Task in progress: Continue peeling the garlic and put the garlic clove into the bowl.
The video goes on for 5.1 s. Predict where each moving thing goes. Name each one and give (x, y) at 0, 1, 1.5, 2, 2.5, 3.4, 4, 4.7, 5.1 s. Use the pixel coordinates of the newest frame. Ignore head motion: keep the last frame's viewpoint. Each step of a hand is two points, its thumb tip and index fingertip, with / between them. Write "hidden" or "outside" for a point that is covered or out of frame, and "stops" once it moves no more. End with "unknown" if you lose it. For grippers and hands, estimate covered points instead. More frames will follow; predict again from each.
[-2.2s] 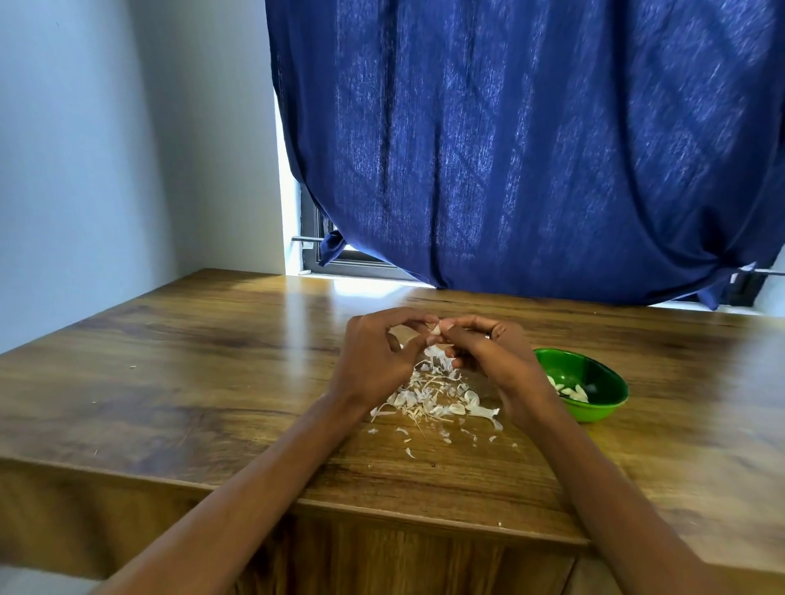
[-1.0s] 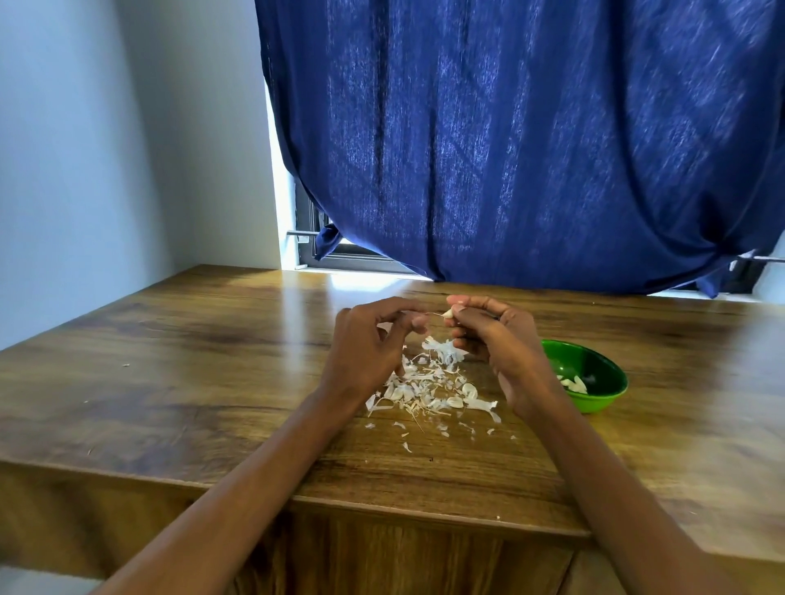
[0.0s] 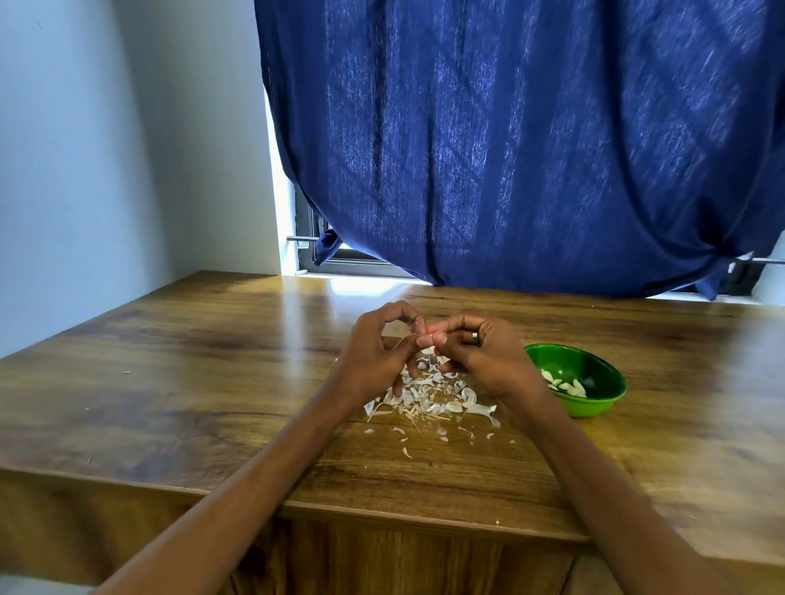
small garlic clove: (429, 336) (423, 318) (423, 319) (428, 315) (433, 313) (429, 315) (425, 317) (423, 334) (423, 334)
left hand: (434, 337)/(420, 336) (417, 316)/(412, 316) (413, 315)/(409, 314) (421, 316)/(411, 311) (424, 318)/(411, 313) (429, 323)/(421, 312) (423, 313)/(419, 305) (405, 328)/(421, 322) (398, 326)/(417, 320)
right hand: (432, 340)/(428, 336) (426, 329)/(426, 318) (427, 330)/(425, 312) (432, 322)/(429, 301) (439, 316)/(434, 308) (433, 317)/(430, 310) (427, 323)/(420, 316) (421, 340)/(422, 340) (419, 336)/(424, 336)

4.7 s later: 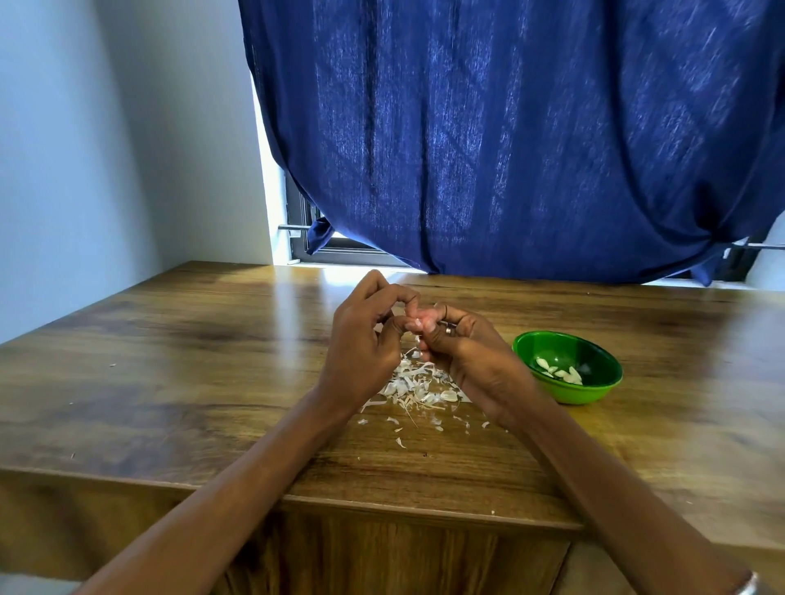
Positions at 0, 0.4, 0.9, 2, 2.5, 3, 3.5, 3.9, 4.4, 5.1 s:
small garlic clove: (417, 323) (417, 322) (416, 307) (426, 300) (415, 305) (422, 300) (420, 306) stops
left hand: (399, 317)/(415, 310) (391, 315)/(411, 308) (397, 301)/(413, 298) (418, 306)/(416, 294) (401, 302)/(410, 300) (414, 303)/(415, 288) (420, 308)/(411, 306) (416, 312)/(409, 310) (422, 317)/(415, 315) (419, 313)/(415, 313)
right hand: (415, 328)/(416, 329) (413, 325)/(418, 324) (417, 314)/(408, 303) (430, 300)/(427, 297) (422, 313)/(419, 306) (423, 312)/(425, 308) (421, 315)/(422, 310) (419, 316)/(422, 308) (422, 322)/(426, 318) (421, 319)/(429, 320)

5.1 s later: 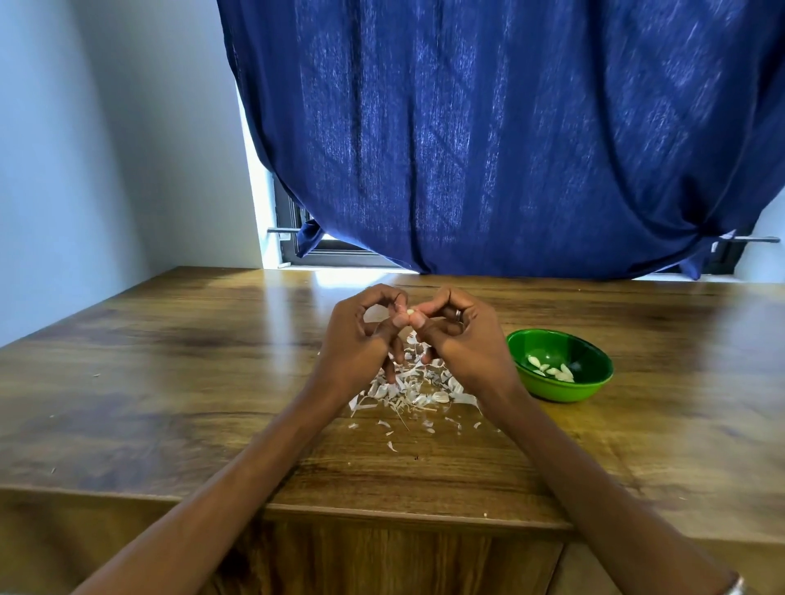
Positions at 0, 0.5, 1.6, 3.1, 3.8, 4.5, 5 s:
left hand: (408, 314)/(404, 315) (397, 309)/(396, 307) (387, 316)/(403, 311) (401, 311)/(400, 281) (392, 318)/(400, 307) (399, 297)/(404, 296) (398, 300)/(391, 294)
right hand: (410, 320)/(418, 321) (406, 316)/(409, 302) (403, 319)/(409, 315) (406, 320)/(412, 318) (401, 326)/(406, 321) (414, 311)/(415, 300) (411, 311)/(410, 301)

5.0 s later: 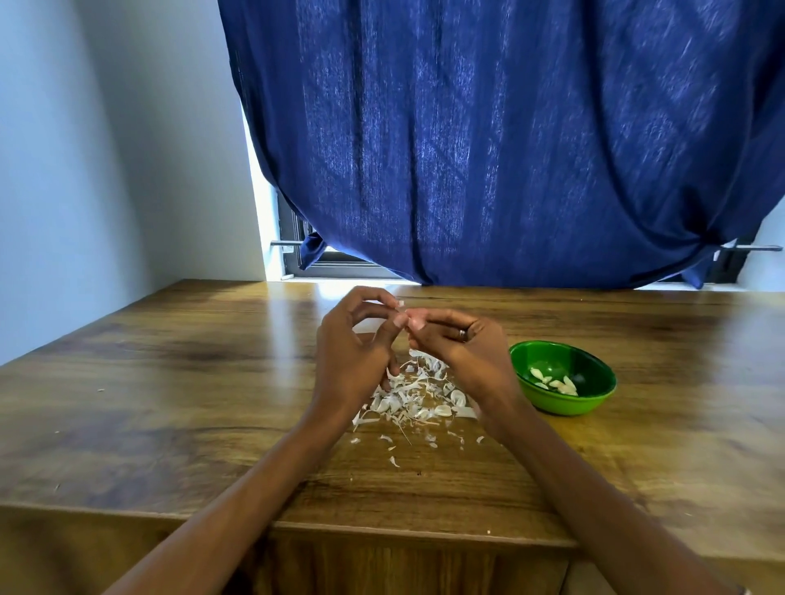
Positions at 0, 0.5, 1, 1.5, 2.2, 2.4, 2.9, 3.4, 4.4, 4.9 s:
small garlic clove: (407, 315) (431, 307) hidden hidden hidden hidden hidden hidden hidden hidden
garlic clove: hidden hidden hidden hidden hidden hidden (405, 356) (412, 340) stops
left hand: (400, 314)/(393, 307) (396, 305)/(402, 334) (395, 331)/(403, 329) (385, 333)/(395, 323) (367, 332)/(377, 319) (373, 320)/(378, 322) (389, 320)/(397, 324) (421, 342)/(412, 331) (425, 345)/(417, 333) (403, 341)/(424, 328)
right hand: (413, 325)/(412, 314) (436, 313)/(438, 303) (552, 352)/(542, 351) (432, 361)/(415, 358) (395, 401)/(382, 396) (394, 402)/(381, 400) (404, 357)/(391, 355) (418, 339)/(406, 334) (421, 362)/(412, 352) (413, 369)/(408, 348)

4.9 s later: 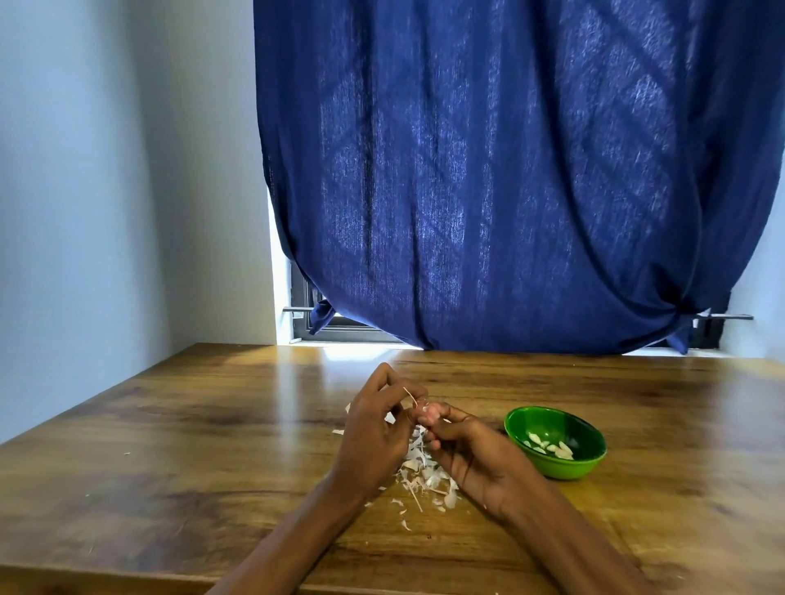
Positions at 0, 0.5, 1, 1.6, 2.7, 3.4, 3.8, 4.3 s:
garlic clove: (421, 410) (421, 394) (436, 386) (431, 391) (416, 398) (425, 398) stops
left hand: (412, 407)/(431, 396) (404, 391)/(419, 385) (401, 386)/(413, 367) (409, 392)/(423, 378) (417, 401)/(414, 390) (429, 402)/(417, 400) (428, 398)/(422, 402) (433, 405)/(427, 405)
right hand: (421, 434)/(416, 414) (423, 421)/(410, 398) (435, 402)/(427, 391) (434, 395)/(426, 393) (422, 427)/(414, 407) (425, 408)/(424, 398) (419, 405)/(423, 397) (416, 408)/(427, 388)

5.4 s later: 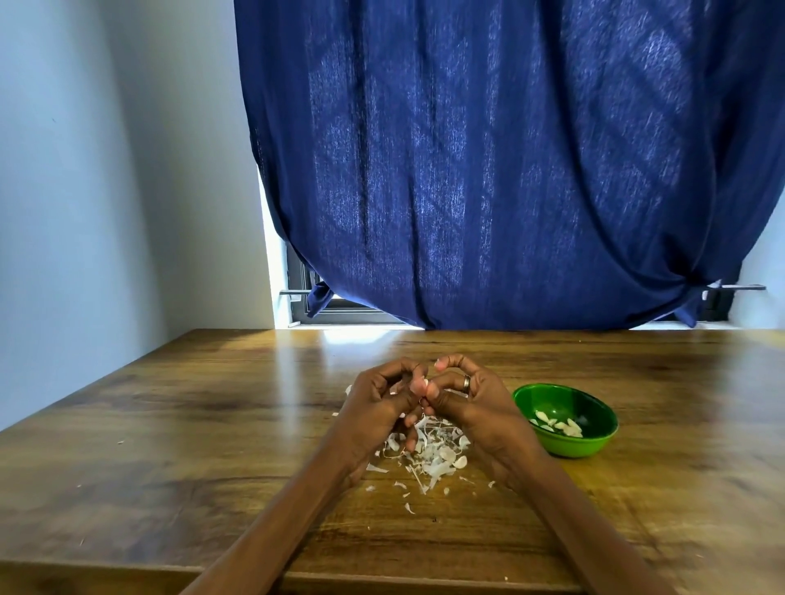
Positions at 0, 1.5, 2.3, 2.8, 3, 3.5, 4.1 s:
left hand: (432, 381)/(431, 388) (405, 370)/(410, 360) (414, 373)/(414, 373) (419, 376)/(419, 378) (416, 377)/(417, 378) (408, 375)/(415, 373) (400, 371)/(408, 356)
right hand: (418, 391)/(428, 368) (424, 385)/(424, 361) (423, 382)/(421, 372) (423, 388)/(421, 385) (421, 388)/(420, 386) (418, 384)/(415, 378) (426, 372)/(428, 366)

